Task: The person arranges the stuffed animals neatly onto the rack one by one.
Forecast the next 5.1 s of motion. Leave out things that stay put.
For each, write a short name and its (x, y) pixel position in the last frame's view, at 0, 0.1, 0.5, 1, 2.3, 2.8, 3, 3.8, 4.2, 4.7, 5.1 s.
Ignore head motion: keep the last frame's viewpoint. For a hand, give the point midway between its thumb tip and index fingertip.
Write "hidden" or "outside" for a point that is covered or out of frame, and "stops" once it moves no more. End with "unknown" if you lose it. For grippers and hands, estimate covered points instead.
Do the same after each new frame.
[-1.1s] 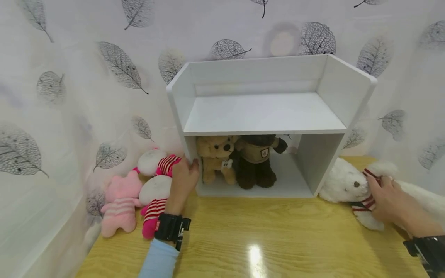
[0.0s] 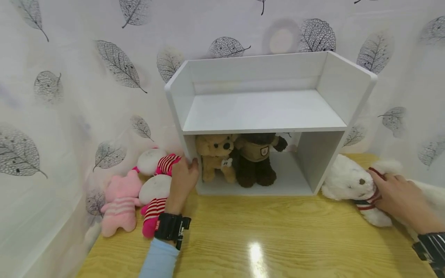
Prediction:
white teddy bear in striped sweater: (379, 193) (382, 194) (387, 200) (384, 204) (339, 210) (313, 195) (306, 186) (292, 168) (290, 163) (288, 159) (289, 159)
right hand: (372, 187) (374, 187) (373, 188) (372, 195) (338, 207) (322, 190) (315, 185) (305, 167) (300, 159) (296, 155) (277, 182)

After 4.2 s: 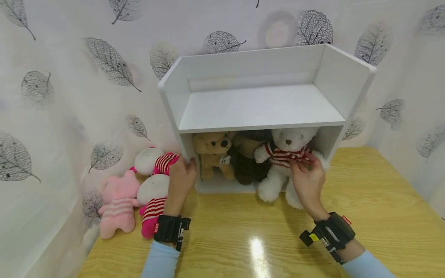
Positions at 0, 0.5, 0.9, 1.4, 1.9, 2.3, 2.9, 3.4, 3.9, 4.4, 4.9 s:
pink and white panda plush with yellow glasses: (153, 201) (153, 201) (153, 201) (153, 201) (153, 201) (153, 201) (159, 196) (160, 199) (188, 216) (230, 217) (226, 209)
left hand: (193, 157) (192, 160) (193, 160) (193, 158) (193, 158) (192, 162) (177, 205) (172, 219) (182, 220) (207, 209) (207, 204)
right hand: (298, 156) (294, 151) (276, 179) (277, 182) (280, 172) (290, 170) (331, 155) (330, 141) (329, 143) (331, 140) (340, 118)

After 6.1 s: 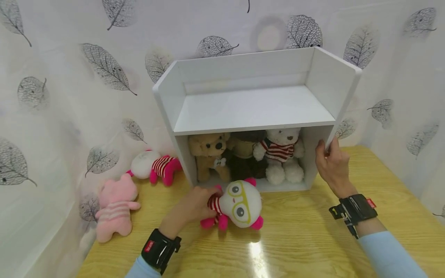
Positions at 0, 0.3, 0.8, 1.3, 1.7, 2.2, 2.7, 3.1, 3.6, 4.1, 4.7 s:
pink and white panda plush with yellow glasses: (229, 205) (249, 187) (276, 126) (273, 98) (262, 74) (273, 65) (295, 62) stops
left hand: (220, 206) (236, 191) (256, 139) (258, 104) (259, 85) (269, 80) (286, 78) (290, 79) (292, 98) (294, 132) (284, 164)

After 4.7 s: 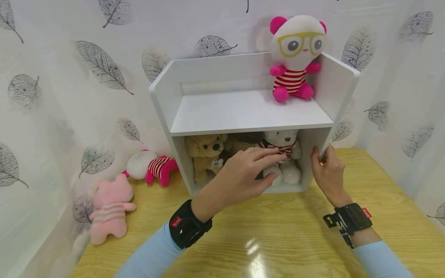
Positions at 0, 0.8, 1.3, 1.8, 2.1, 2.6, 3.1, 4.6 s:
pink and white panda plush with yellow glasses: (149, 167) (149, 167) (149, 167) (149, 167) (149, 167) (150, 167) (149, 186) (155, 186)
left hand: (282, 166) (221, 190) (182, 190) (167, 189) (169, 190) (169, 187) (140, 213) (160, 202)

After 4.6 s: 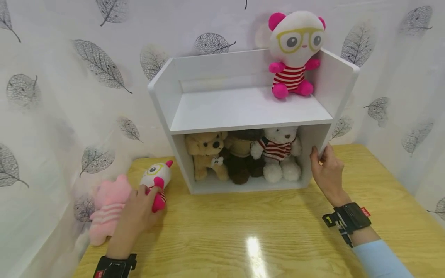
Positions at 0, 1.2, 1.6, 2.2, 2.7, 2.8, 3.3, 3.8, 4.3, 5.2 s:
pink and white panda plush with yellow glasses: (156, 185) (160, 191) (159, 191) (165, 200) (195, 197) (201, 190) (216, 123) (220, 76) (222, 66) (241, 63)
left hand: (160, 201) (156, 201) (154, 202) (158, 210) (188, 203) (193, 198) (210, 142) (218, 94) (221, 78) (235, 74)

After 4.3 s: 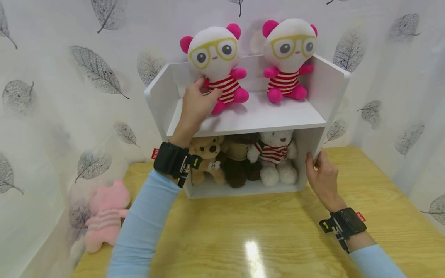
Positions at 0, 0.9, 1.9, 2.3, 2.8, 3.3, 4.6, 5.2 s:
pink and white panda plush with yellow glasses: (218, 71) (237, 68) stops
light pink pig plush: (106, 215) (106, 215) (106, 215) (106, 215) (106, 215) (106, 215) (138, 212) (147, 210)
left hand: (217, 82) (231, 79) (240, 82) (236, 86) (207, 172) (144, 209) (134, 225) (141, 216)

